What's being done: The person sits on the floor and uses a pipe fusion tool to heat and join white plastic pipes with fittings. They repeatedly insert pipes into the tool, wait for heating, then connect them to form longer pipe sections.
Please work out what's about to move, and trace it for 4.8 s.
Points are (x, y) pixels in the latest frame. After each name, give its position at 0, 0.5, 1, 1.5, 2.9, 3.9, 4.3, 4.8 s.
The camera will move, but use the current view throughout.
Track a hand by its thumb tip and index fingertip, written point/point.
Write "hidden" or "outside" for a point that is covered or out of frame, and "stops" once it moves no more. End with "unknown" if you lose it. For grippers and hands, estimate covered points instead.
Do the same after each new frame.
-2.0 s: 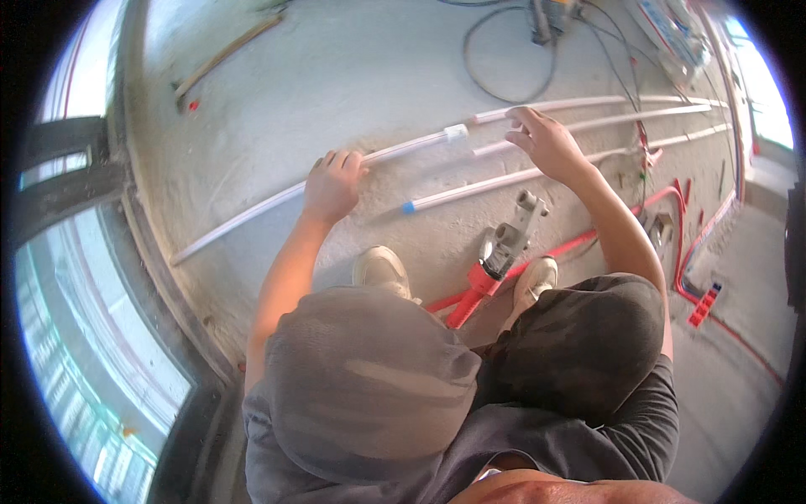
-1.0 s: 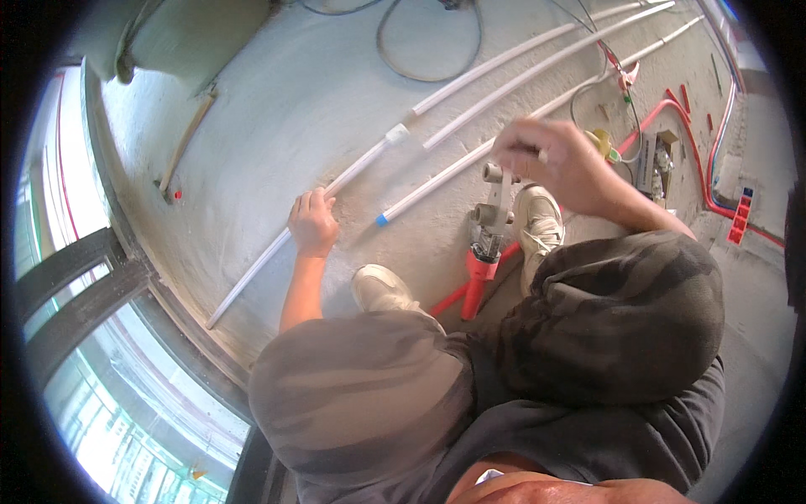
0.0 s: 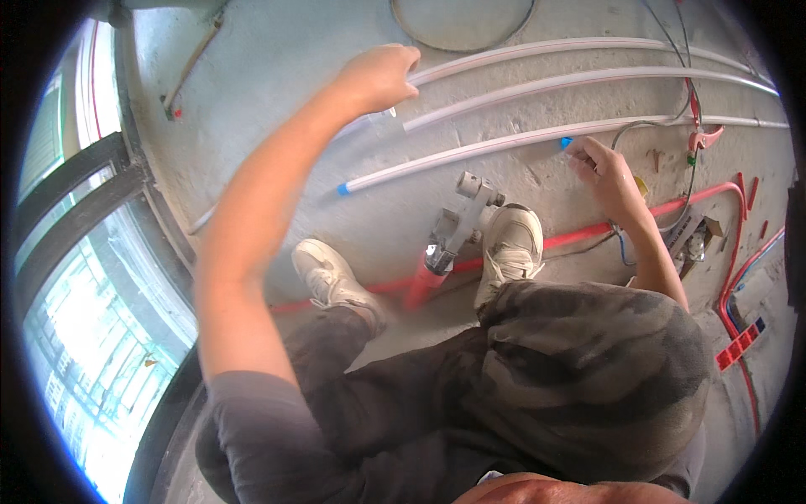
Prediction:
red-handled pipe fusion tool: (446, 242) (446, 242) (446, 242) (446, 242) (341, 251) (311, 260) stops
red pipe cutter: (700, 129) (700, 129) (700, 129) (700, 129) (586, 191) (599, 218) (612, 189) (484, 212)
short white pipe piece with blue cap: (375, 178) (375, 178) (375, 178) (375, 178) (375, 178) (375, 178) (377, 185) (365, 191)
long white pipe with red stripe: (598, 125) (598, 125) (598, 125) (598, 125) (598, 125) (598, 125) (648, 147) (650, 140)
left hand: (410, 90)/(401, 74) (411, 185)/(403, 174) (409, 184)/(400, 172) (400, 191)/(394, 184) (394, 289)/(380, 271) (433, 266)/(423, 247) (433, 168)/(428, 155) (445, 165)/(438, 161)
right hand: (575, 164)/(573, 151) (606, 169)/(609, 155) (560, 100)/(561, 81) (699, 117)/(701, 110) (608, 252)/(568, 220) (624, 242)/(599, 237) (578, 248)/(575, 219) (464, 249)/(469, 244)

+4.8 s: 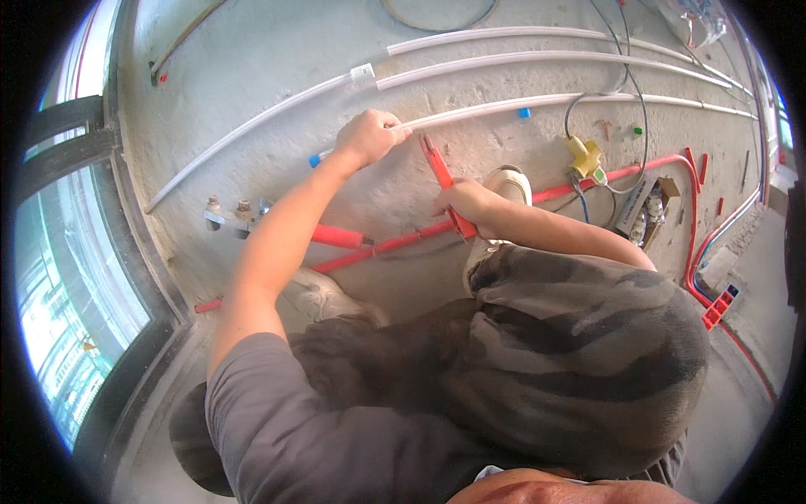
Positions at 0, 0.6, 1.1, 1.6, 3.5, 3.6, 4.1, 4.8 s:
red pipe cutter: (445, 181) (432, 166) (431, 167) (429, 162) (556, 243) (554, 236) (552, 223) (552, 223)
short white pipe piece with blue cap: (330, 155) (330, 160) (330, 160) (332, 157) outside stops
left hand: (407, 134)/(399, 135) (408, 135)/(406, 132) (411, 131)/(407, 133) (407, 132)/(405, 132) (344, 70)/(349, 57) (340, 85)/(342, 73) (352, 83)/(348, 79) (363, 86)/(356, 83)
right hand: (430, 208)/(433, 208) (415, 193)/(419, 192) (414, 193)/(416, 196) (413, 193)/(421, 195) (565, 262)/(582, 252) (561, 248)/(576, 233) (435, 71)/(435, 57) (414, 48)/(412, 42)

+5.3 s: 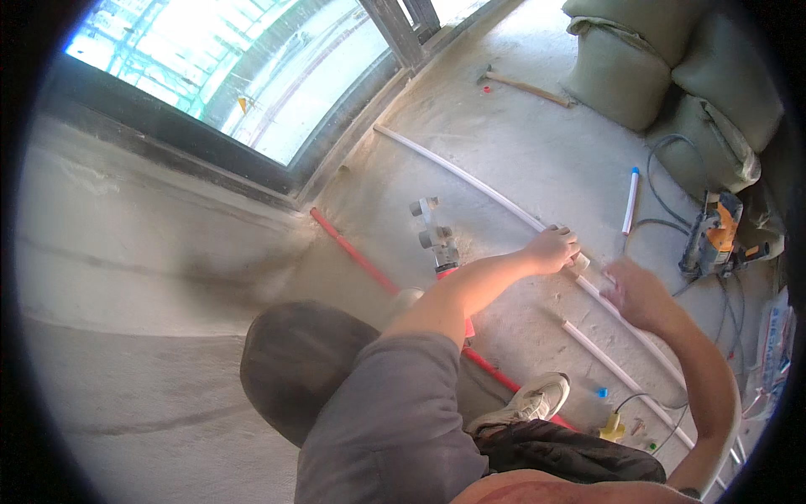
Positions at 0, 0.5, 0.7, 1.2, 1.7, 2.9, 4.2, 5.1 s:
white pipe with coupling fitting: (487, 190) (514, 202) (511, 203) (501, 195) (497, 196) (524, 217) (524, 216) (531, 222)
short white pipe piece with blue cap: (631, 200) (631, 200) (631, 200) (631, 200) (631, 200) (631, 200) (636, 203) (622, 254)
long white pipe with red stripe: (686, 345) (686, 345) (686, 345) (686, 345) (670, 332) (694, 350) (700, 360) (697, 351)
long white pipe with red stripe: (655, 352) (676, 362) (671, 358) (668, 368) stops
left hand: (571, 264)/(570, 258) (572, 267)/(572, 253) (568, 264)/(568, 251) (575, 265)/(574, 258) (575, 266)/(573, 258) (566, 268)/(572, 260) (598, 277)/(597, 273) (592, 274)/(592, 266)
right hand: (607, 301)/(611, 280) (618, 329)/(621, 324) (605, 315)/(608, 307) (599, 285)/(607, 263) (589, 271)/(594, 262) (592, 294)/(603, 289) (622, 236)/(627, 223) (602, 274)/(606, 271)

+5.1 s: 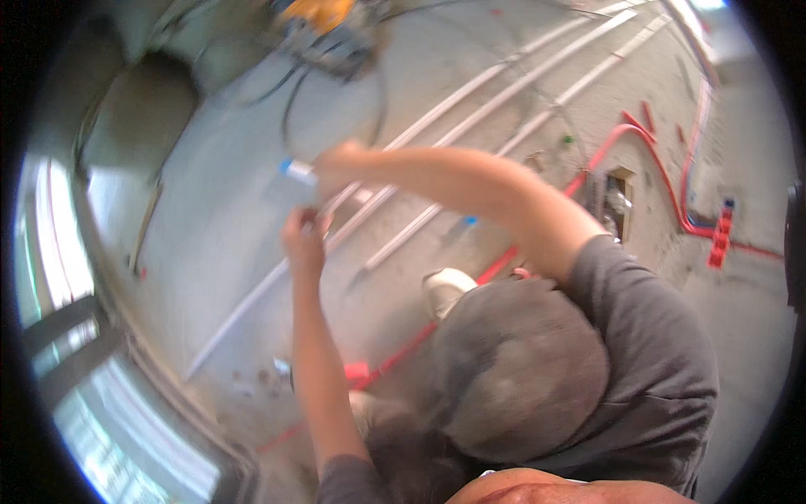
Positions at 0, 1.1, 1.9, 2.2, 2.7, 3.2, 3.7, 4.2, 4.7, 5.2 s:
white pipe with coupling fitting: (256, 294) (255, 296) (255, 298) (253, 297) (248, 297) (241, 316) (241, 316) (240, 309) (242, 304) (230, 301)
red-handled pipe fusion tool: (290, 373) (290, 373) (290, 373) (290, 373) (290, 373) (295, 377) (294, 361) (350, 194) (346, 235) (331, 263)
short white pipe piece with blue cap: (312, 178) (339, 188) (334, 194) stops
long white pipe with red stripe: (472, 86) (488, 83) (470, 96) (470, 94) (456, 105) (402, 147) stops
left hand: (331, 214)/(322, 212) (337, 216)/(329, 213) (338, 221)/(330, 216) (337, 220)/(327, 211) (326, 238)/(316, 222) (162, 296)/(149, 330) unknown
right hand: (335, 197)/(338, 184) (332, 187)/(301, 156) (339, 170)/(332, 155) (344, 139)/(339, 125) (358, 210)/(350, 201) (363, 392)/(347, 370) (360, 361)/(350, 352) (424, 277)/(425, 268) (432, 314)/(437, 304) (386, 315)/(385, 299)

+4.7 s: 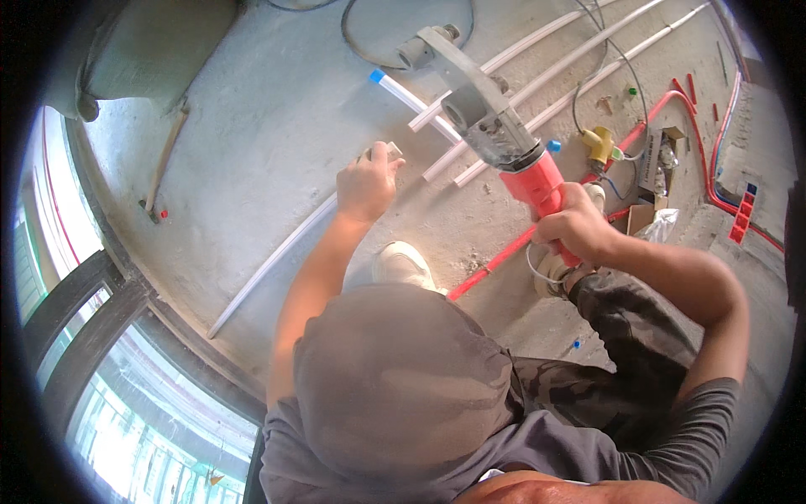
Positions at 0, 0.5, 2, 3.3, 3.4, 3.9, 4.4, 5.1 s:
white pipe with coupling fitting: (298, 233) (293, 229) (300, 229) (306, 214) (304, 215) (310, 209) (314, 205) (330, 189)
red-handled pipe fusion tool: (499, 136) (430, 174) (447, 196) (447, 197) (446, 196) (453, 202) (452, 203) (451, 209)
left hand: (399, 159)/(384, 152) (360, 187)/(348, 176) (367, 182)/(353, 173) (376, 175)/(365, 166) (377, 177)/(366, 168) (384, 181)/(370, 169) (387, 180)/(374, 168) (379, 185)/(371, 172)
right hand: (540, 234)/(543, 224) (473, 237)/(470, 220) (484, 278)/(490, 272) (484, 280)/(490, 276) (483, 279)/(490, 275) (489, 285)/(496, 281) (491, 285)/(498, 282) (488, 288)/(475, 278)

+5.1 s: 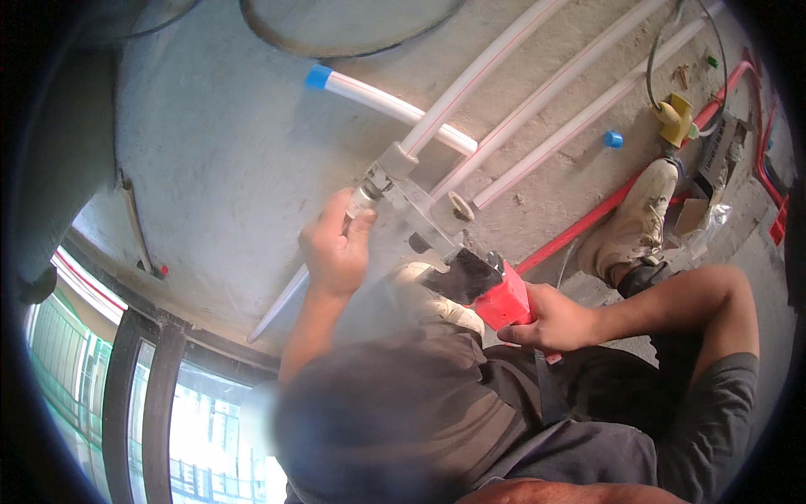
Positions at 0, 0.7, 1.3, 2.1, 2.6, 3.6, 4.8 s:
red-handled pipe fusion tool: (462, 270) (471, 265) (476, 271) (479, 260) (472, 256) (472, 257) (465, 252)
left hand: (371, 211)/(358, 192) (374, 207)/(356, 184) (381, 205)/(363, 181) (372, 198)/(363, 178) (375, 195)/(359, 173) stops
right hand: (502, 339)/(493, 311) (512, 340)/(495, 307) (512, 343)/(499, 308) (506, 332)/(504, 309) (503, 332)/(504, 316) (502, 327)/(495, 311) (494, 322)/(510, 333)

